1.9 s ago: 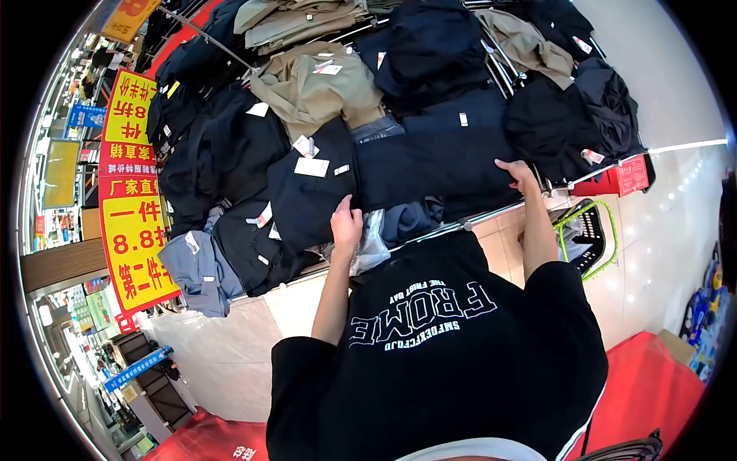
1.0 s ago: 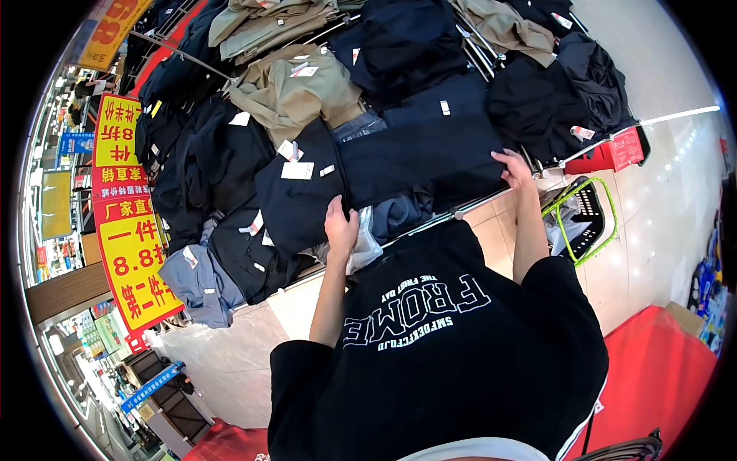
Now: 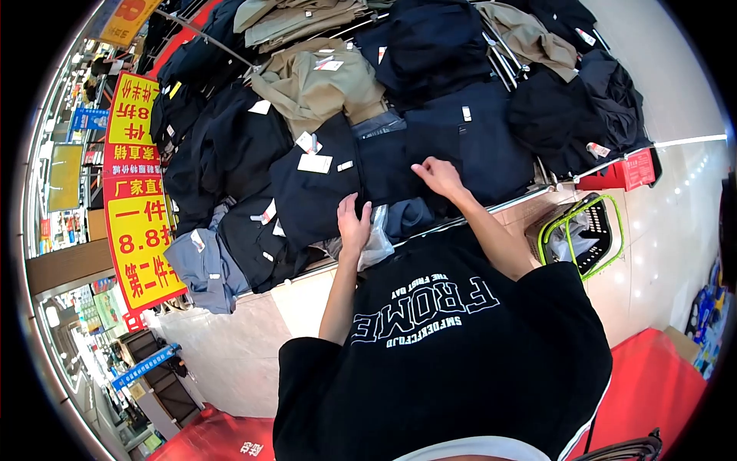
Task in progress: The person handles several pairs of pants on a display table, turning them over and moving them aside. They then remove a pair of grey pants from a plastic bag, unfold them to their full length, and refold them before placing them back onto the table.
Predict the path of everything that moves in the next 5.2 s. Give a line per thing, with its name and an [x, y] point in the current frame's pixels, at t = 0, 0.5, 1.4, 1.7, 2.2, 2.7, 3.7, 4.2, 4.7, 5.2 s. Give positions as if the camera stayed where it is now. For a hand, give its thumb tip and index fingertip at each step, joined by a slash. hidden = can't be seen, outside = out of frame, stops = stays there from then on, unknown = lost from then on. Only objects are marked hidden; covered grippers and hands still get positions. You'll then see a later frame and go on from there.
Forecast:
black pants with white tags: [357, 173] [349, 174] [349, 176] [351, 175] [357, 172] [355, 173] [372, 169] stops
left hand: [368, 204]/[356, 194] [353, 200]/[348, 193] [336, 198]/[341, 199] [335, 198]/[341, 196] [337, 197]/[343, 198] stops
right hand: [414, 168]/[426, 169] [448, 166]/[465, 162] [449, 163]/[472, 158] [449, 169]/[464, 167] [474, 144]/[487, 150] [446, 146]/[451, 140] [507, 161]/[508, 162] [490, 125]/[493, 111] [490, 139]/[498, 141] [495, 153]/[505, 145]

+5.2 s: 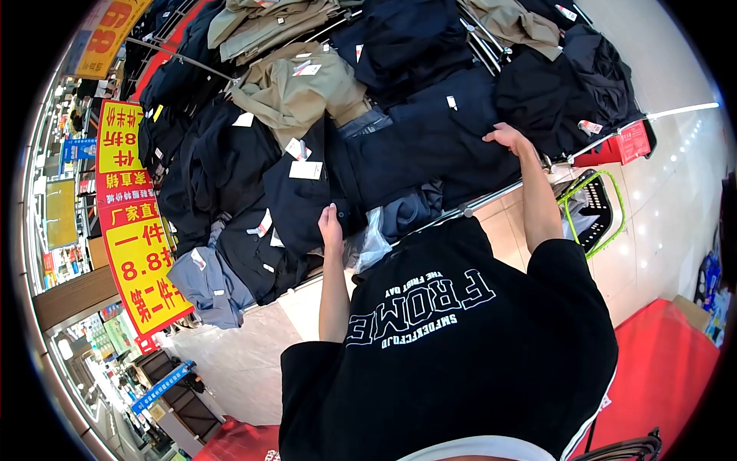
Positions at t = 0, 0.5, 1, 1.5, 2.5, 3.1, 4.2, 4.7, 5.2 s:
black pants with white tags: [366, 173] [367, 169] [367, 170] [368, 170] [386, 155] [390, 148] [354, 167] stops
left hand: [331, 203]/[338, 207] [333, 203]/[341, 207] [334, 202]/[342, 209] [334, 202]/[342, 209] [448, 160]/[444, 162] [453, 136]/[443, 134] [351, 191]/[342, 187] [350, 187]/[342, 180] [398, 168]/[385, 162]
right hand: [485, 141]/[494, 131] [487, 119]/[495, 117] [486, 124]/[497, 120] [487, 131]/[501, 138] [484, 135]/[482, 136] [493, 129]/[491, 117] [432, 145]/[446, 132] [435, 148]/[446, 142] [423, 171]/[430, 166]

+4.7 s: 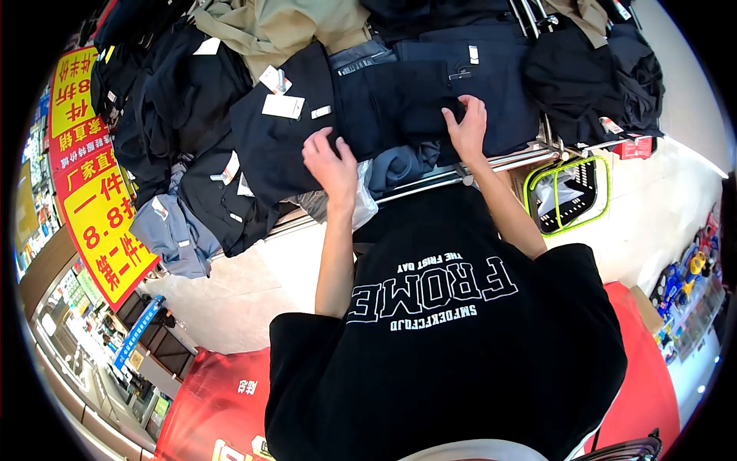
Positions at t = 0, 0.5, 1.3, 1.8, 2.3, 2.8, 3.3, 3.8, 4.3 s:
black pants with white tags: [336, 118] [338, 115] [387, 117] [410, 113] [382, 104] [379, 101] [341, 112] [332, 115] [319, 124]
left hand: [339, 139]/[330, 130] [398, 118]/[381, 106] [359, 82]/[368, 52] [344, 78]/[348, 47] [529, 133]/[519, 114] [365, 122]/[365, 115] [353, 151]/[330, 142] [341, 150]/[325, 145] [290, 165]/[288, 155]
right hand: [448, 105]/[463, 101] [428, 128]/[436, 123] [539, 106]/[533, 95] [533, 80]/[543, 66] [517, 86]/[529, 79] [510, 106]/[530, 107] [381, 144]/[379, 100] [428, 113]/[449, 102] [402, 109]/[419, 90]

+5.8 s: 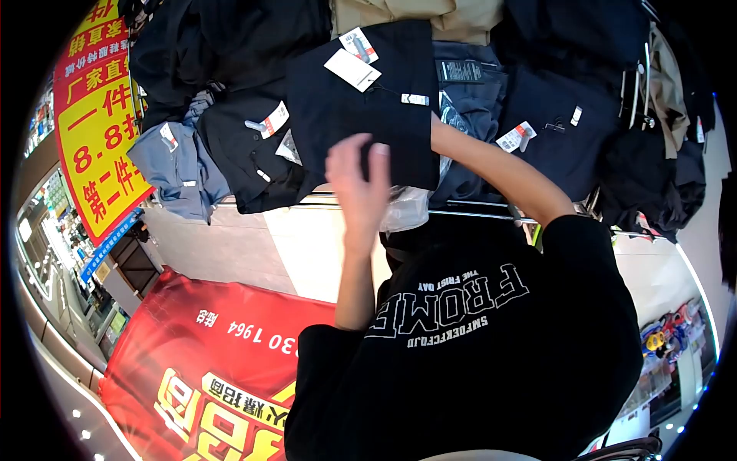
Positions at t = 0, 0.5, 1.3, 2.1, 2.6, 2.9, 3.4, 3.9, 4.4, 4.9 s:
black pants with white tags: [363, 109] [366, 106] [369, 121] [404, 152] [408, 149] [436, 178] [471, 203] [473, 211] [467, 218] [475, 208]
left hand: [381, 147]/[368, 137] [318, 142]/[292, 147] [319, 152]/[316, 134] [362, 175]/[358, 167] [366, 176]/[356, 162] [378, 198]/[365, 176] [405, 215]/[395, 194] [432, 238]/[419, 217] [432, 241]/[423, 219] [443, 232]/[428, 217]
right hand: [381, 113]/[376, 100] [412, 133]/[428, 123] [401, 118]/[412, 100] [456, 167]/[458, 151] [456, 163]/[462, 145] [480, 158]/[483, 136] [513, 197]/[515, 172] [509, 216]/[515, 188] [508, 219]/[525, 198] [517, 212]/[520, 197]

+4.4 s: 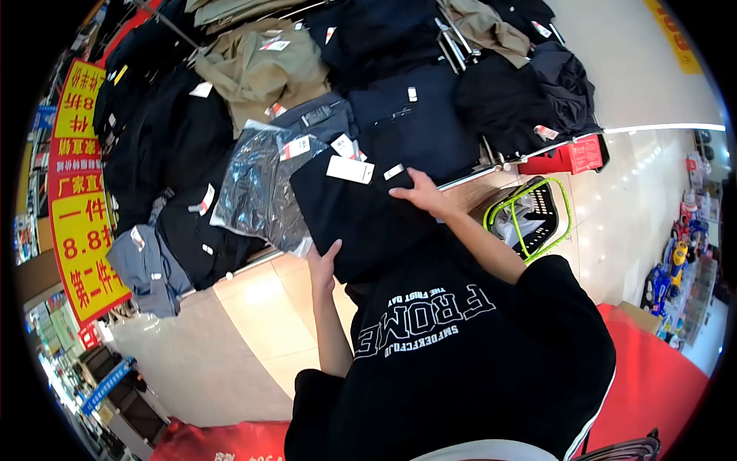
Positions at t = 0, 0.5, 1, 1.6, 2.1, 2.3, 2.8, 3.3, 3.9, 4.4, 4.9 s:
black pants with white tags: [360, 210] [367, 205] [365, 203] [360, 197] [363, 196] [361, 199] [356, 198] [303, 217] [346, 205] [413, 129] [424, 121]
left hand: [341, 241]/[330, 232] [354, 238]/[337, 233] [354, 237]/[336, 234] [353, 234]/[335, 231] [354, 233]/[334, 230] [354, 233]/[335, 230] [349, 233]/[334, 230] [304, 263]/[298, 254] [343, 246]/[344, 241] [451, 154]/[443, 153] [463, 147]/[450, 146]
right hand: [392, 190]/[403, 171] [407, 187]/[407, 179] [404, 184]/[407, 172] [404, 180]/[407, 171] [402, 182]/[409, 171] [403, 180]/[411, 167] [377, 180]/[375, 155] [306, 191]/[299, 165] [341, 165]/[335, 149] [433, 86]/[432, 71] [487, 90]/[489, 74]

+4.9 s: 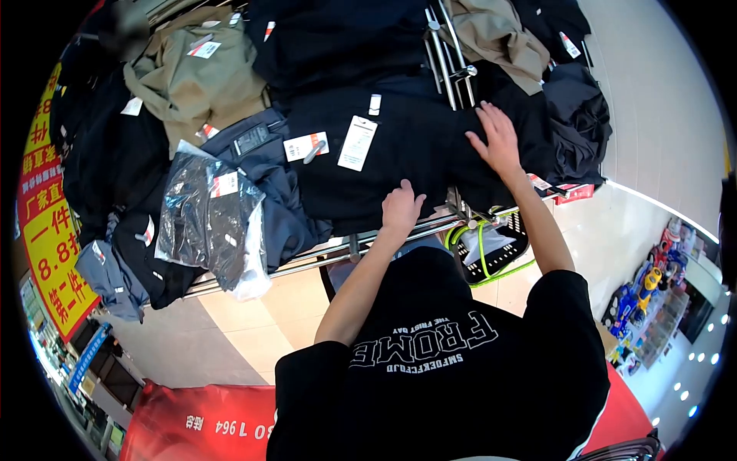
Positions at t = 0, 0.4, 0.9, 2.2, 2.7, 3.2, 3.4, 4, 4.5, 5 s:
black pants with white tags: [380, 156] [380, 154] [371, 162] [344, 168] [370, 180] stops
grey pants in clear plastic bag: [213, 217] [213, 217] [213, 217] [213, 217] [205, 223] [184, 294] [271, 311] [295, 308] [278, 280] [234, 223]
left hand: [423, 196]/[407, 192] [389, 179]/[378, 185] [350, 195]/[324, 202] [356, 208]/[340, 191] [248, 242]/[225, 235] [174, 346]/[182, 331] [226, 385]/[244, 372] [244, 379]/[237, 372] [199, 311]/[206, 297] [184, 259]/[175, 256]
right hand: [472, 131]/[481, 110] [466, 150]/[471, 129] [402, 132]/[411, 100] [336, 176]/[345, 154] [307, 235]/[305, 216] [330, 291]/[321, 271] [321, 319]/[295, 275] [334, 306]/[320, 276] [297, 309]/[286, 283] [286, 217]/[265, 231]

